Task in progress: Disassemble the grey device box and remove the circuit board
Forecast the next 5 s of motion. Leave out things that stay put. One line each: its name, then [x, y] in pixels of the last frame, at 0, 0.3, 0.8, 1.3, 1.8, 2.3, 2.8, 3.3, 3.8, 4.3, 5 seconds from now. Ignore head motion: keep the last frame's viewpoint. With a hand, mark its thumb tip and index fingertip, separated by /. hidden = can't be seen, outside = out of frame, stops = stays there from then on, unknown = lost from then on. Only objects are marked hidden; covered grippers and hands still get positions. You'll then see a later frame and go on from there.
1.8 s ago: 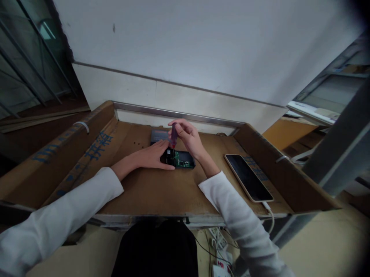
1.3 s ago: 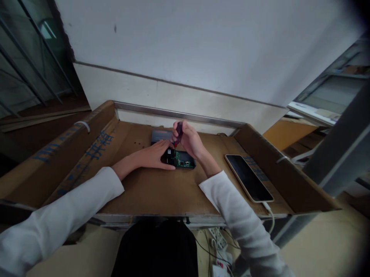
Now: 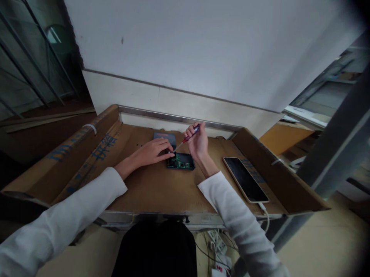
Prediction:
purple and red screwdriver: [188, 138] [191, 139] [200, 148] [199, 150] [194, 151] [190, 150] [190, 151] [191, 152] [191, 146] stops
left hand: [174, 156]/[171, 154] [168, 150]/[166, 151] [147, 150]/[138, 154] [157, 148]/[152, 151] [173, 171]/[173, 148] [171, 170]/[171, 154] [169, 169]/[168, 153] stops
right hand: [204, 119]/[196, 127] [205, 119]/[197, 128] [207, 129]/[203, 139] [207, 129]/[204, 141] [198, 134]/[198, 138] [192, 135]/[189, 136] [194, 134]/[196, 136] [195, 130]/[195, 135] [198, 129]/[194, 135] [197, 128]/[189, 134] [196, 130]/[194, 135]

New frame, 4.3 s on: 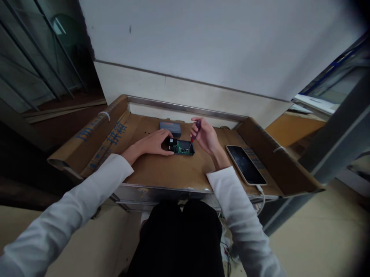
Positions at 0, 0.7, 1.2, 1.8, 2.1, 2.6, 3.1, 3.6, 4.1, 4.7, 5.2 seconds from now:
right hand: [202, 115]/[194, 121] [200, 117]/[198, 122] [203, 114]/[196, 122] [203, 115]/[197, 121] [199, 121]/[196, 124] [197, 121]/[197, 124] [196, 121]/[198, 124] [198, 120]/[200, 123] [197, 118]/[198, 122] [201, 115]/[197, 121] [202, 114]/[197, 122]

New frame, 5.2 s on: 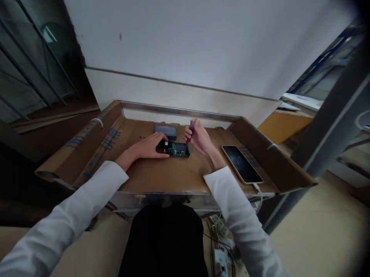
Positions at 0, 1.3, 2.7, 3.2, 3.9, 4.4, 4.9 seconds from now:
purple and red screwdriver: [189, 135] [188, 135] [190, 135] [190, 141] [196, 140] [192, 137] [190, 134]
right hand: [195, 117]/[191, 124] [191, 122]/[192, 126] [198, 115]/[188, 126] [195, 118]/[197, 126] [209, 113]/[205, 124] [192, 121]/[196, 126] [194, 120]/[185, 118]

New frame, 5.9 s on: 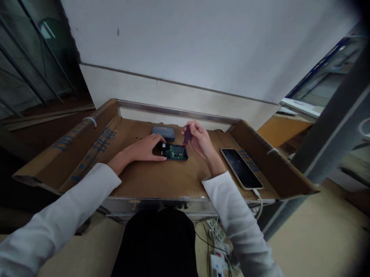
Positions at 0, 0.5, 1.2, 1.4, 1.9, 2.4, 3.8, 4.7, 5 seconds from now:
right hand: [191, 124]/[188, 128] [190, 124]/[187, 129] [196, 117]/[188, 125] [190, 121]/[191, 126] [192, 121]/[190, 125] [194, 119]/[188, 126] [195, 119]/[188, 126] [195, 120]/[188, 126] [189, 123]/[192, 126]

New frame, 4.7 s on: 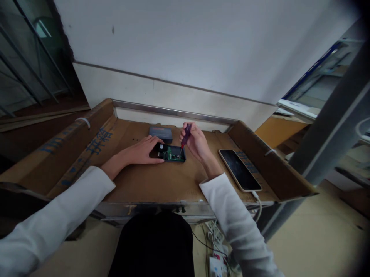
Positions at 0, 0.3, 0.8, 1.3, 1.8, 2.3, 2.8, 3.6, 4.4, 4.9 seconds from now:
purple and red screwdriver: [186, 136] [186, 138] [186, 138] [185, 136] [187, 138] [191, 138] [188, 138] [198, 135] [197, 141] [196, 146]
tiny black screw: hidden hidden hidden hidden hidden [184, 156] [170, 151] hidden hidden hidden
left hand: [163, 161]/[164, 145] [164, 161]/[163, 145] [164, 161]/[164, 145] [164, 161]/[164, 145] [164, 160]/[164, 145] [164, 161]/[164, 145] [169, 158]/[167, 153] [140, 137]/[135, 142] [158, 148]/[153, 141] [162, 159]/[161, 145]
right hand: [192, 120]/[186, 127] [187, 124]/[189, 127] [190, 122]/[187, 126] [191, 120]/[183, 127] [192, 121]/[187, 131] [198, 119]/[195, 129] [203, 122]/[204, 133] [198, 140]/[196, 132] [186, 140]/[185, 141] [181, 150]/[179, 148]

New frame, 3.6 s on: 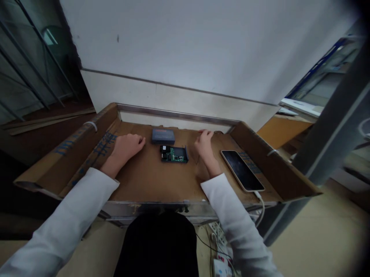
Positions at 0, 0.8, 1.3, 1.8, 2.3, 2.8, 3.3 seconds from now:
purple and red screwdriver: [200, 137] [199, 142] [199, 147] stops
left hand: [144, 139]/[139, 144] [161, 149]/[156, 143] [165, 160]/[164, 146] [157, 159]/[156, 138] [170, 163]/[173, 135] [165, 158]/[163, 137] [159, 151]/[155, 145]
right hand: [200, 141]/[198, 134] [188, 141]/[188, 143] [184, 151]/[182, 150] [183, 160]/[179, 156] [186, 162]/[184, 158] [195, 166]/[191, 156] [197, 156]/[197, 149]

